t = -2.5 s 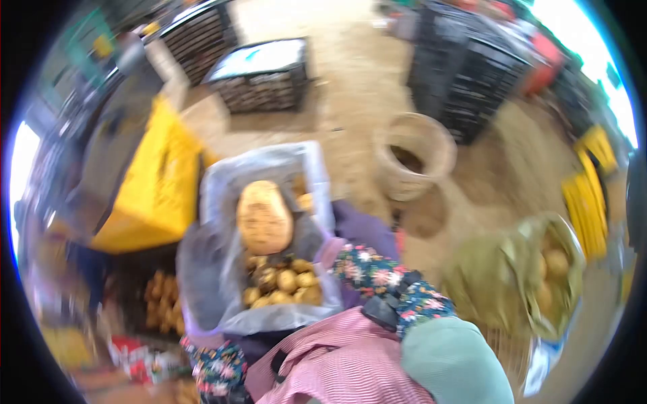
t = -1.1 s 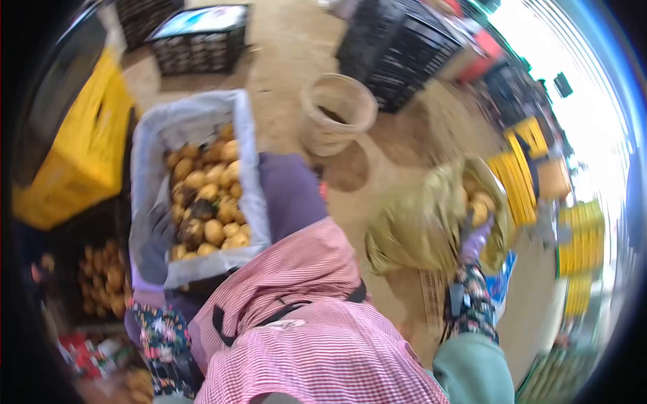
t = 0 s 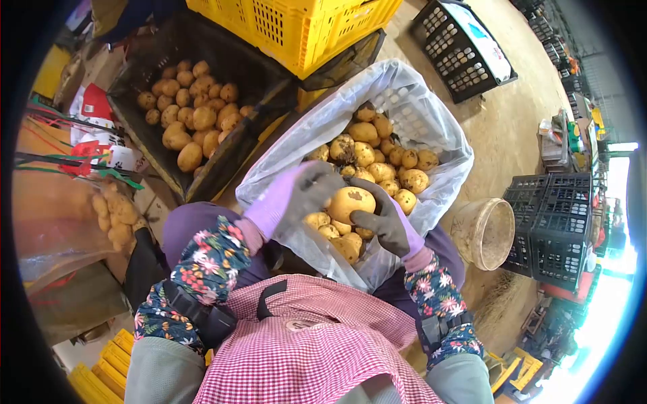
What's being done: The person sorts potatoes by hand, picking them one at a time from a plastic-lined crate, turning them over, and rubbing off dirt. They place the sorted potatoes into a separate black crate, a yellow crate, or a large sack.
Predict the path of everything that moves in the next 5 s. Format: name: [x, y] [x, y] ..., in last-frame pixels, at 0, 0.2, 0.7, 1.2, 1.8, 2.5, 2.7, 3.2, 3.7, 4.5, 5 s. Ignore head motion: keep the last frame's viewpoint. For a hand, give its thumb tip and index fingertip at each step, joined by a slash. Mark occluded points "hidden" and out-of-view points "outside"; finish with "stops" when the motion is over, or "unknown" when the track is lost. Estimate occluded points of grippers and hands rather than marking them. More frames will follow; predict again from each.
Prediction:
potato with a dark patch: [351, 205] [353, 210] [367, 191] hidden hidden hidden hidden hidden hidden hidden hidden
large round potato: hidden hidden hidden hidden hidden [368, 206] [356, 221] [363, 218] [363, 207] [307, 195] [321, 202]
left hand: [338, 182]/[334, 171] [362, 207]/[351, 194] [359, 191]/[359, 174] unknown
right hand: [352, 217]/[349, 186] [348, 230]/[353, 190] [392, 198]/[359, 188] [390, 172]/[375, 172] [357, 237]/[356, 224] [393, 185]/[356, 193] [386, 195]/[350, 196] [386, 198]/[355, 202] [384, 197]/[360, 191] [312, 173]/[310, 161] [324, 190]/[323, 167]

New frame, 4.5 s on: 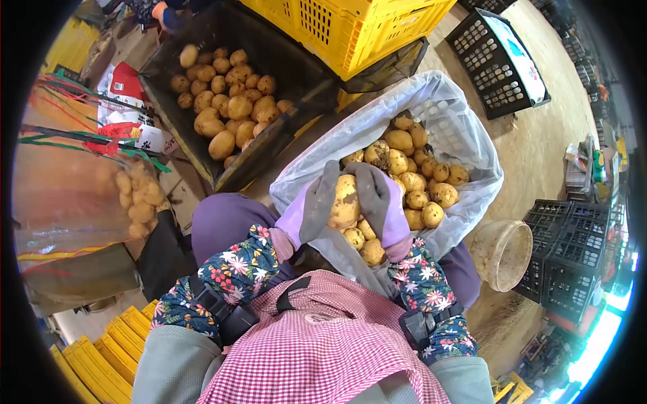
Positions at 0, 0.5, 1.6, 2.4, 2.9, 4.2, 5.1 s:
large round potato: [344, 201] [357, 209] hidden hidden hidden hidden hidden
oval yellow potato: hidden hidden hidden [389, 223] [381, 223] [370, 208] [381, 223]
left hand: [329, 171]/[342, 171] [347, 175]/[357, 178] [257, 92]/[265, 90] [402, 251]/[396, 199] [402, 251]/[401, 199] [372, 182]/[385, 188] [386, 201]/[390, 192]
right hand: [352, 181]/[350, 168] [364, 200]/[364, 176] [338, 225]/[345, 211] [413, 196]/[406, 206] [395, 200]/[390, 204] [383, 216]/[387, 195] [418, 195]/[406, 186]

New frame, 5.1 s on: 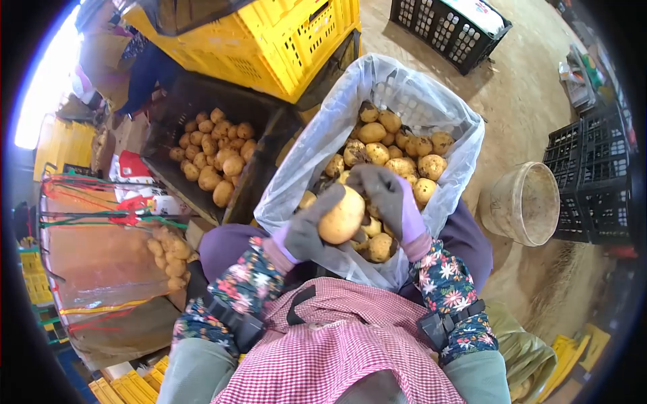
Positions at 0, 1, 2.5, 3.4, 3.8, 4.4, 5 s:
oval yellow potato: [341, 214] [225, 185] stops
medium yellow potato: hidden [346, 201] [340, 197] [337, 199] [245, 145] [233, 165] [233, 165]
pale oval potato: hidden hidden hidden hidden hidden [377, 180] [360, 197]
left hand: [325, 192]/[340, 183] [272, 177]/[281, 164] [342, 197]/[354, 190] [348, 221]/[337, 180] [244, 153]/[246, 136] [271, 176]/[293, 166] [345, 200]/[348, 181]
right hand: [366, 176]/[358, 171] [343, 184]/[325, 203] [348, 198]/[349, 176] [360, 197]/[360, 178] [378, 195]/[384, 179] [377, 194]/[387, 163] [350, 228]/[359, 174]

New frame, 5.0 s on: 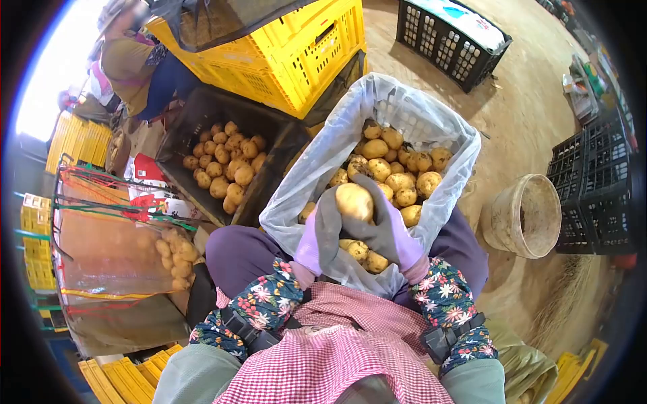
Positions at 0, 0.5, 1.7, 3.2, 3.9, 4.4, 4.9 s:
pale oval potato: [354, 202] [345, 190] [311, 173] hidden hidden hidden hidden
large golden potato: hidden hidden hidden [347, 204] [334, 203] [340, 205] [238, 154]
left hand: [339, 204]/[344, 189] [355, 217]/[336, 170] [313, 187]/[302, 149] [314, 187]/[349, 189] [317, 188]/[346, 186] [312, 183]/[349, 186] [240, 160]/[237, 138]
right hand: [342, 228]/[353, 181] [367, 189]/[359, 170] [344, 152]/[334, 154] [363, 185]/[361, 178] [338, 207]/[342, 178] [366, 185]/[361, 170] [414, 157]/[409, 152]

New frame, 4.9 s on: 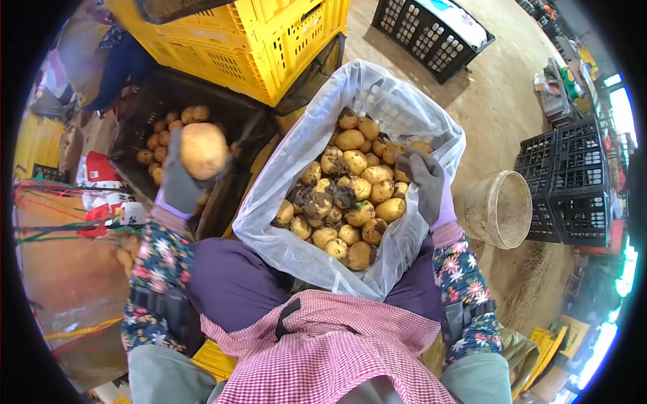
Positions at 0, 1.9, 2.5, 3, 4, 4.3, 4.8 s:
large golden potato: [202, 150] [179, 174] stops
blemished yellow potato: [406, 169] [313, 184] hidden hidden hidden hidden hidden
dirt-streaked potato: hidden hidden hidden [343, 197] [337, 222] [342, 237] [336, 217]
left hand: [209, 162]/[204, 133] [291, 196]/[281, 167] unknown
right hand: [409, 159]/[401, 151] [372, 192]/[363, 178] [287, 211]/[288, 204] [339, 180]/[324, 185] [335, 237]/[340, 205] [339, 216]/[345, 214] [343, 212]/[344, 200]

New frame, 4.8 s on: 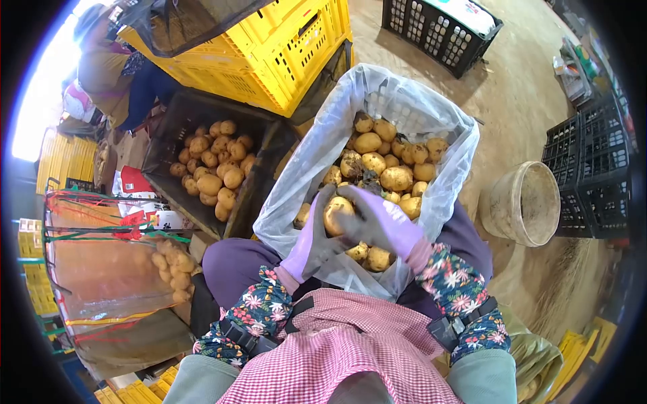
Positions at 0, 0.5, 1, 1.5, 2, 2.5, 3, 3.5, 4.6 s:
dirt-speckled potato: [395, 179] [395, 179] [395, 179] [395, 179] [395, 179] [369, 176] [305, 175] stops
left hand: [358, 244]/[335, 190] [317, 204]/[344, 194] [300, 199]/[335, 199] [319, 212]/[325, 195] [255, 153]/[275, 150] [274, 156]/[294, 152] [281, 159]/[303, 153] [280, 162]/[297, 157] [274, 167]/[292, 157]
right hand: [341, 209]/[347, 199] [356, 191]/[355, 183] [365, 188]/[356, 181] [353, 204]/[347, 191] [365, 199]/[358, 185] [362, 171]/[359, 156] [364, 154]/[367, 155] [375, 210]/[371, 199] [365, 227]/[370, 217]

